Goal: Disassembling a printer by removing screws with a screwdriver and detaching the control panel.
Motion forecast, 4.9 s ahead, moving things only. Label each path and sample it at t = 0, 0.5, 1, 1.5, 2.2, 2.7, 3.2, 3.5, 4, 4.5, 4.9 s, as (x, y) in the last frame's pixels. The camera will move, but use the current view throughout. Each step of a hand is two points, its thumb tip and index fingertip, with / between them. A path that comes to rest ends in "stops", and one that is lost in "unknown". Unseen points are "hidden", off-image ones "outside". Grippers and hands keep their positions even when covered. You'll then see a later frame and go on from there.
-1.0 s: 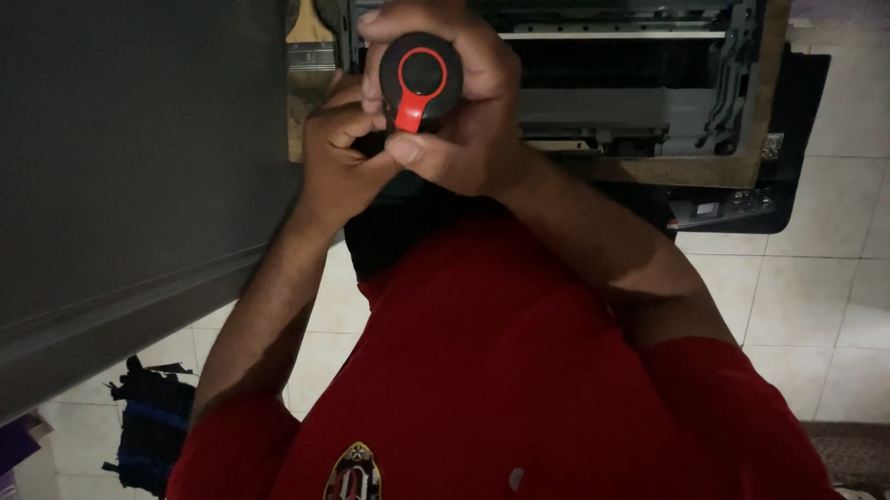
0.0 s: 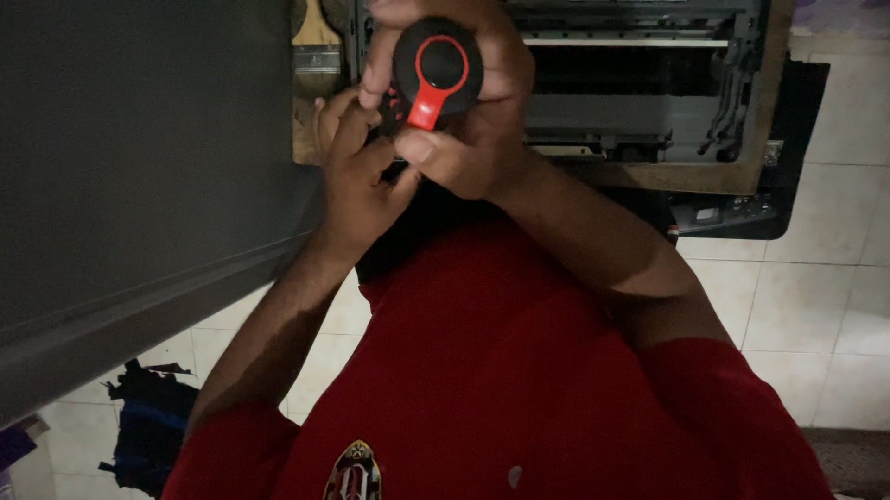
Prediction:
black and red multi-bit screwdriver: (432, 75) (880, 86) outside (795, 208) (683, 271) (742, 256) (748, 240) (753, 229) (776, 226) (709, 166) (524, 130)
curved white and black ribbed printer panel: (563, 153) (563, 153) (563, 153) (563, 153) (563, 153) (563, 153) (569, 148) (566, 145) (563, 156) (549, 177) (547, 187)
left hand: (417, 152)/(406, 148) (435, 36)/(437, 5) outside (599, 250)/(607, 250) (569, 218)/(576, 233) (533, 170)/(543, 181) (538, 158)/(538, 179) (546, 153)/(553, 172) (538, 173)/(543, 188) (447, 198)/(444, 187) (437, 173)/(447, 179)
right hand: (405, 131)/(393, 20) outside outside outside (596, 290)/(604, 241) (655, 252)/(668, 219) (686, 240)/(690, 202) (691, 237)/(689, 193) (703, 231)/(695, 187) (602, 178)/(616, 142) (460, 170)/(460, 145)

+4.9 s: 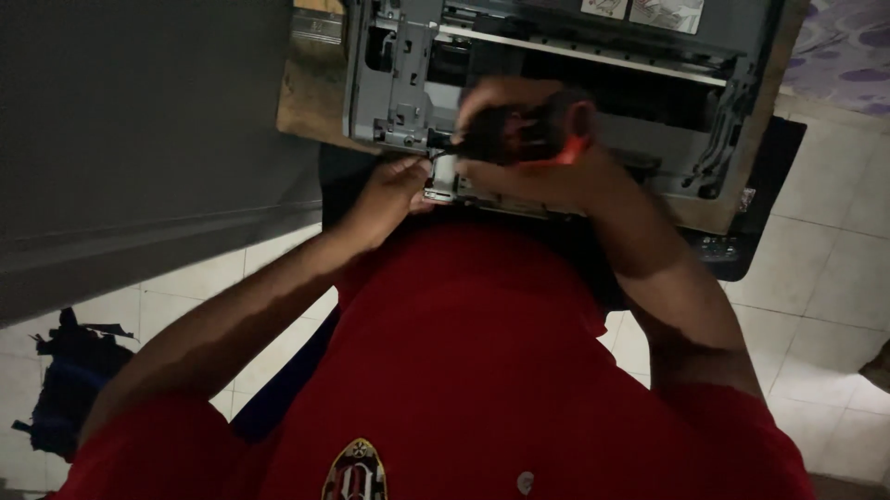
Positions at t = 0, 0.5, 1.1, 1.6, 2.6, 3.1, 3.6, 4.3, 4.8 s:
black and red multi-bit screwdriver: (526, 133) (474, 113) (465, 116) (421, 128) (419, 110) (553, 95) (864, 324) (853, 270) (859, 252)
curved white and black ribbed printer panel: (535, 197) (534, 196) (533, 199) (527, 203) (524, 205) (534, 208) (570, 227) (817, 220) (815, 208)
left hand: (427, 166)/(437, 173) (435, 162)/(456, 154) (436, 162)/(457, 167) (434, 175)/(448, 179) (441, 178)/(455, 163) (437, 181)/(437, 195) (444, 217)/(461, 198) (666, 239)/(699, 189) (663, 250)/(696, 198)
right hand: (454, 163)/(458, 137) (430, 156)/(428, 121) (425, 158)/(426, 126) (412, 156)/(424, 143) (406, 153)/(428, 141) (466, 148)/(477, 127) (791, 298)/(820, 290) (797, 263)/(796, 226) (808, 239)/(807, 220)

